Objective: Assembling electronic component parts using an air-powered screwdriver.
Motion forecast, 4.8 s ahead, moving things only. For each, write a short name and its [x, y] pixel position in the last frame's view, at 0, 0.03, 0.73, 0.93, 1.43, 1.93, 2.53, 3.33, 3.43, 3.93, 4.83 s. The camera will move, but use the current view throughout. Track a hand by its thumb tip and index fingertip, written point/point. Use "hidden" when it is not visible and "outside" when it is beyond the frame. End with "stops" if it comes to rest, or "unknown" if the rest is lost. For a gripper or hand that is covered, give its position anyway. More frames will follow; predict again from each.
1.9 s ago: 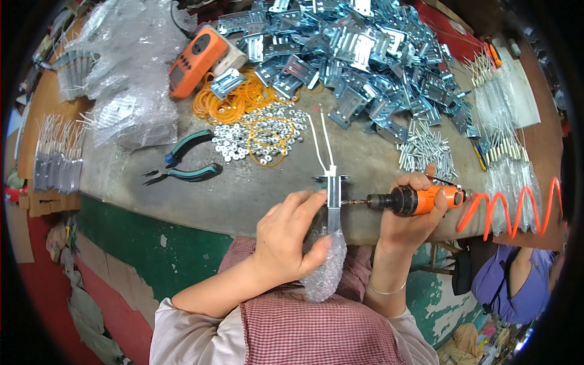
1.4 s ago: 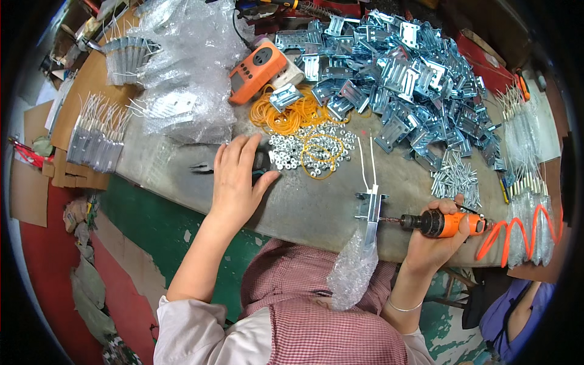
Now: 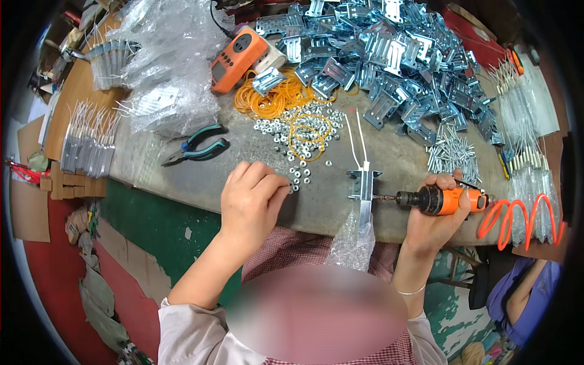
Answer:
bubble-wrapped heating element with brackets: [362, 217] [362, 217] [362, 217] [362, 217] [362, 217] [362, 217] [362, 217] [345, 191] [335, 195] [363, 216] [360, 217]
orange coiled air hose: [520, 221] [520, 219] [523, 225] [518, 219] [518, 217] [516, 212] [523, 219] [543, 209] [543, 220] [528, 196] [517, 192]
small silver nut: hidden hidden hidden hidden hidden hidden [284, 174] [321, 190] [326, 192] [350, 203] [353, 209]
left hand: [282, 188]/[283, 184] [285, 188]/[285, 183] [293, 188]/[291, 186] [282, 179]/[279, 177] [289, 170]/[286, 165] [268, 186]/[266, 182] [275, 174]/[276, 168] [314, 186]/[314, 181] [310, 188]/[309, 185] [344, 207]/[347, 196] [348, 213]/[348, 205]
right hand: [465, 192]/[459, 175] [465, 192]/[459, 174] [464, 191]/[458, 174] [465, 190]/[458, 173] [464, 191]/[457, 173] [465, 189]/[458, 171] [465, 186]/[458, 169] [440, 189]/[435, 171] [438, 190]/[432, 173] [469, 198]/[462, 177] [473, 203]/[466, 180]

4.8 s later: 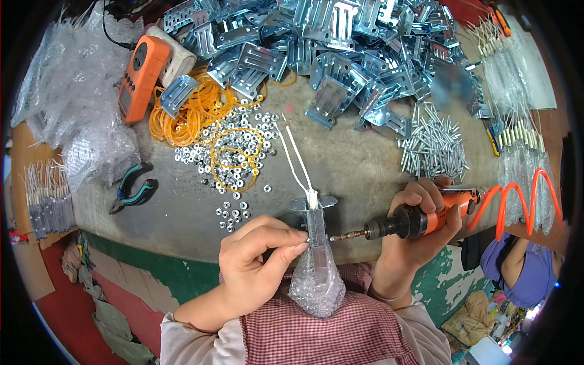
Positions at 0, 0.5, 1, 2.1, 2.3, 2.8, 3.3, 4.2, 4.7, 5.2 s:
orange pneumatic screwdriver: [422, 219] [421, 220] [422, 224] [425, 221] [423, 220] [422, 216] [417, 232] [429, 221] [428, 220] [421, 225]
bubble-wrapped heating element with brackets: [318, 248] [317, 249] [318, 249] [308, 254] [308, 257] [310, 254] [312, 280] [316, 273] [325, 269] [314, 269]
orange coiled air hose: [516, 203] [518, 223] [517, 210] [533, 239] [529, 236] [527, 221] [526, 235] [527, 239] [529, 248] [516, 233]
small silver nut: hidden hidden hidden hidden hidden hidden hidden [238, 211] [310, 237] [303, 245]
left hand: [302, 245]/[300, 238] [305, 245]/[300, 239] [308, 246]/[303, 241] [314, 280]/[283, 221] [316, 279]/[287, 219] [319, 281]/[292, 221] [321, 301]/[298, 247] [237, 241]/[239, 230] [297, 251]/[298, 245] [294, 250]/[294, 244]
right hand: [460, 211]/[452, 180] [457, 211]/[450, 183] [458, 215]/[452, 189] [450, 207]/[438, 185] [449, 206]/[437, 184] [446, 198]/[435, 181] [442, 212]/[427, 189] [452, 204]/[437, 187] [451, 203]/[435, 187] [448, 208]/[431, 194]

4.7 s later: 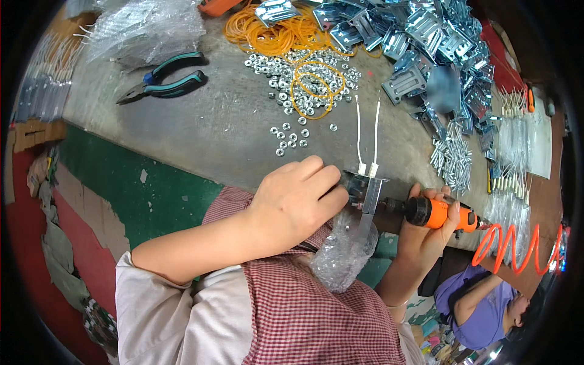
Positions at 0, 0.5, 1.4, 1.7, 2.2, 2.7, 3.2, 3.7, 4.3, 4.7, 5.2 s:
orange pneumatic screwdriver: [436, 213] [433, 214] [430, 212] [457, 219] [478, 219] stops
bubble-wrapped heating element with brackets: [358, 224] [350, 220] [329, 224] [351, 213] [320, 212] [348, 236] [207, 189] [105, 138] [134, 158] [166, 120] [280, 72]
orange coiled air hose: [516, 248] [511, 227] [507, 211] [542, 245] [545, 115] hidden hidden hidden hidden hidden hidden
yellow rubber band: [312, 99] hidden hidden hidden hidden hidden hidden hidden [306, 99] [295, 91] [314, 76]
left hand: [327, 202]/[335, 194] [325, 199]/[333, 191] [299, 214]/[318, 192] [319, 260]/[333, 182] [289, 203]/[297, 155] [345, 218]/[407, 209] [178, 168]/[213, 95] [108, 137]/[136, 102] [153, 184]/[172, 158] [198, 193]/[200, 149] [263, 145]/[284, 101]
right hand: [458, 204]/[447, 188] [456, 206]/[444, 192] [458, 204]/[442, 188] [477, 217]/[465, 194] [469, 221]/[488, 214] [323, 236]/[312, 193] [242, 228]/[225, 216] [331, 155]/[339, 120] [316, 102]/[330, 99] [298, 101]/[309, 99] [311, 92]/[313, 91]

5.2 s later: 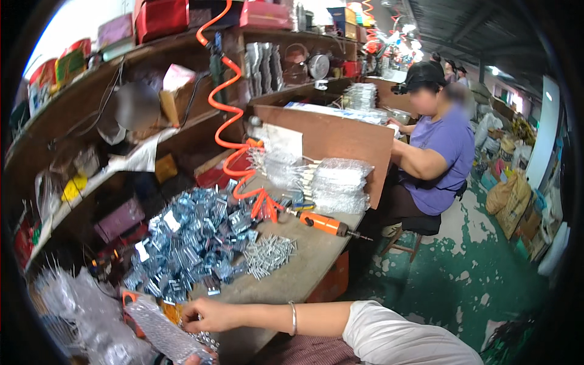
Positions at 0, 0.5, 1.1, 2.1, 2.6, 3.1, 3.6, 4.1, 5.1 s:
bubble-wrapped heating element with brackets: [169, 334] [160, 311] [224, 362] hidden outside outside stops
bubble-wrapped heating element with white wires: hidden hidden hidden hidden hidden [185, 354] [231, 339] [232, 323] [258, 348]
blue-silver metal bracket: hidden hidden hidden hidden hidden hidden hidden [237, 267] [264, 299]
left hand: [196, 354]/[188, 338] [190, 331]/[172, 319] outside outside outside/[100, 339] outside/[179, 344] [220, 335]/[198, 307] [239, 315]/[211, 297] [233, 329]/[250, 323]
right hand: [187, 328]/[189, 326] outside [242, 363]/[223, 355] [246, 359]/[228, 354] outside/[221, 357] [216, 359]/[203, 344] [239, 337]/[231, 324] [241, 272]/[235, 263] [270, 291]/[273, 288]

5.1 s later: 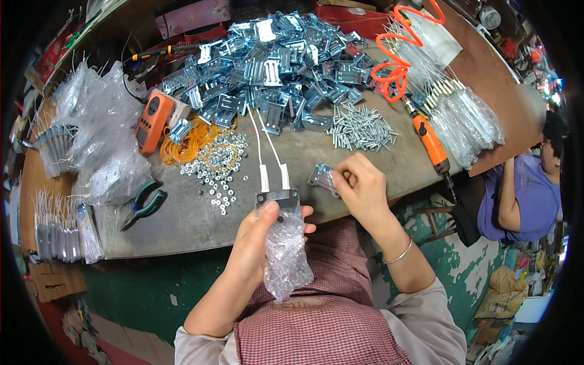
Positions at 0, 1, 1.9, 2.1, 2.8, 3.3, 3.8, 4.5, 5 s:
bubble-wrapped heating element with white wires: [284, 239] [291, 244] [287, 247] [293, 245] [297, 246] [298, 243] [294, 239] [286, 217] [287, 207]
blue-silver metal bracket: [325, 179] [284, 194] [281, 202] [286, 199] [295, 206] [296, 202] [289, 195] [282, 174] [286, 164]
blue-silver metal bracket: hidden hidden hidden hidden hidden hidden hidden [205, 94] [250, 171]
silver screw: hidden hidden [386, 147] [389, 148] [316, 214] [312, 212] hidden hidden hidden
silver screw: hidden hidden hidden hidden [330, 226] [325, 206] [281, 199] hidden hidden
left hand: [273, 199]/[294, 199] [266, 199]/[303, 210] [263, 208]/[300, 216] [269, 207]/[305, 216] [283, 214]/[313, 221] [286, 212]/[315, 218] [294, 223]/[302, 213] [211, 109]/[203, 91] [259, 177]/[258, 165]
right hand: [338, 173]/[344, 173] [403, 148]/[405, 142] [397, 148]/[397, 143] [397, 151]/[396, 147] [325, 215]/[326, 211] [321, 210]/[325, 203] [295, 232]/[288, 205] [280, 222]/[295, 167] [280, 217]/[296, 163]

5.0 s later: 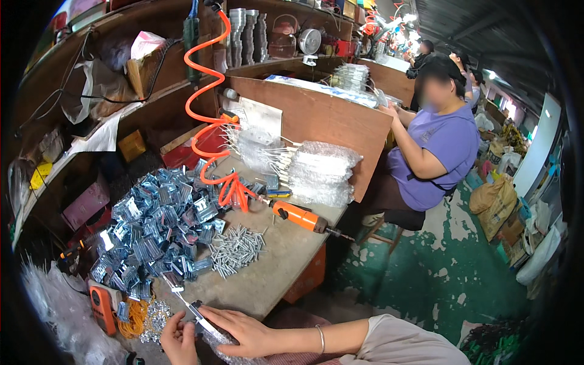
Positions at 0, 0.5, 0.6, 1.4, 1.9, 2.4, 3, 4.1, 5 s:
orange pneumatic screwdriver: [299, 217] [299, 217] [299, 217] [299, 217] [299, 217] [299, 217] [296, 217] [257, 278] [250, 282]
bubble-wrapped heating element with white wires: [219, 338] [224, 342] [225, 343] [228, 335] [227, 339] [222, 346] [222, 350] [218, 348] [223, 342]
orange coiled air hose: [210, 114] [210, 114] [210, 114] [210, 114] [210, 114] [210, 114] [217, 138] [279, 153] [296, 201]
blue-silver metal bracket: [198, 310] [198, 311] [197, 311] [206, 305] [202, 309] [203, 321] [201, 328] [204, 329] [207, 321]
blue-silver metal bracket: [183, 324] [183, 325] [186, 323] [197, 311] [194, 317] [196, 326] hidden hidden [200, 326]
left hand: [191, 325]/[186, 317] [178, 329]/[176, 326] [183, 326]/[178, 323] [190, 313]/[185, 312] [206, 328]/[191, 321] [227, 344]/[201, 329] [208, 349]/[198, 334] [211, 348]/[197, 333] [227, 344]/[202, 333]

